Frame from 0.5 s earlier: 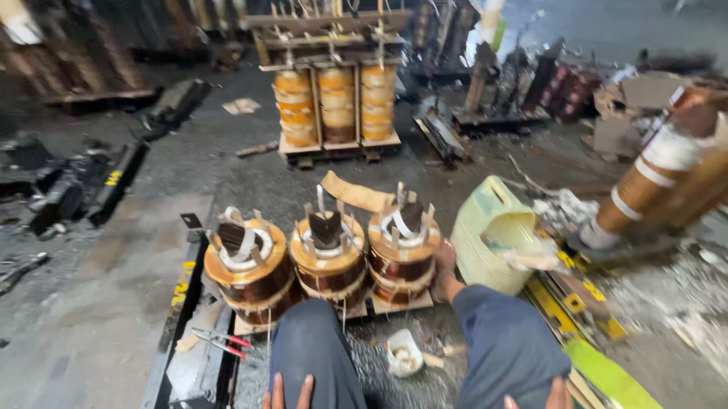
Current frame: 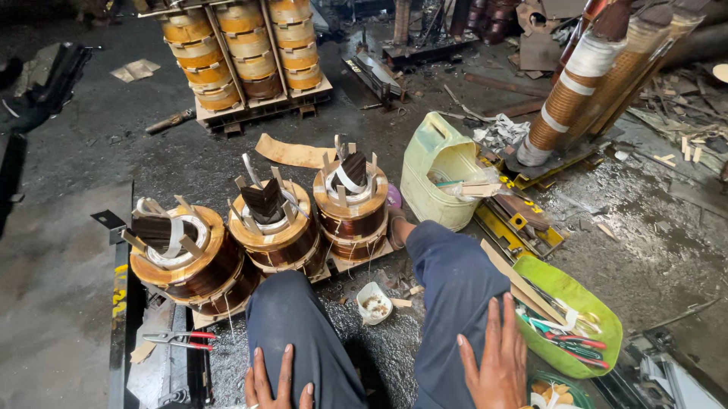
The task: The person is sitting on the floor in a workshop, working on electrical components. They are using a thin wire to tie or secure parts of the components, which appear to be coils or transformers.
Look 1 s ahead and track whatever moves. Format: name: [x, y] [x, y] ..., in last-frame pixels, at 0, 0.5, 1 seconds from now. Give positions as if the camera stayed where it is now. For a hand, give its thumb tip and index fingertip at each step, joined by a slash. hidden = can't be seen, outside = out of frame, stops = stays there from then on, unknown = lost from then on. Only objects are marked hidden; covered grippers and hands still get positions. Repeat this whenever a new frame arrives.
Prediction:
left hand: [307, 382]/[289, 352] [315, 398]/[297, 361] [312, 397]/[293, 358]
right hand: [462, 334]/[497, 299] [461, 342]/[489, 300] [522, 335]/[559, 299]

